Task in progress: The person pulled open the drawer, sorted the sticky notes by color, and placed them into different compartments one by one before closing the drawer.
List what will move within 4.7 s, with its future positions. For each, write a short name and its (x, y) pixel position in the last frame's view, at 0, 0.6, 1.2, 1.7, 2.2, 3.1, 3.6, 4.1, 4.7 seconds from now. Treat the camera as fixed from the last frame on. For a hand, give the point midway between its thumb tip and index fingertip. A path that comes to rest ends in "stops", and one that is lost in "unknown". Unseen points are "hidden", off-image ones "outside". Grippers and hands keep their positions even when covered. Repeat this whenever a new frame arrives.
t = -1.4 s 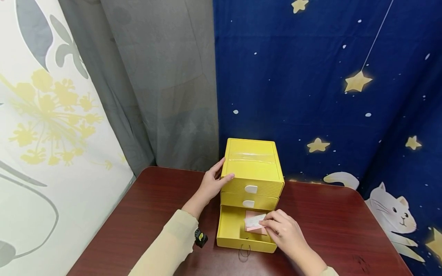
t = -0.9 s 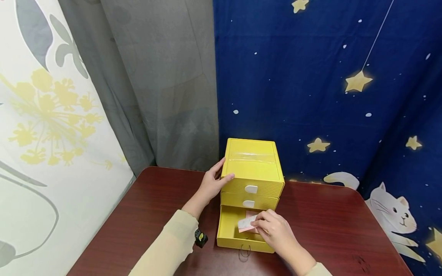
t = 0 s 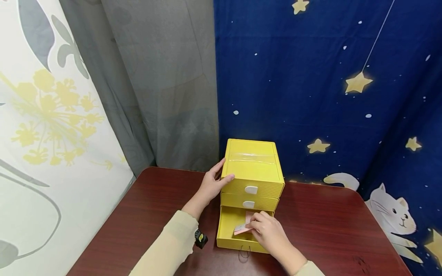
white and pink sticky note pad: (242, 229) (241, 227) (239, 226) (238, 224) (240, 227) (242, 220) stops
right hand: (244, 230) (243, 230) (240, 231) (239, 231) (241, 229) (240, 242) (242, 242) (242, 239) (243, 234)

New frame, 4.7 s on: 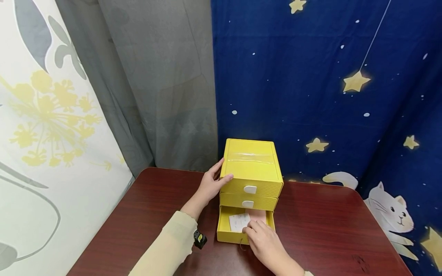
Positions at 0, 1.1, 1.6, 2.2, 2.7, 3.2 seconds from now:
yellow drawer with loop pull: (245, 228) (245, 222) (245, 219) (246, 219) (246, 217) (245, 215)
right hand: (242, 233) (243, 224) (244, 220) (244, 226) stops

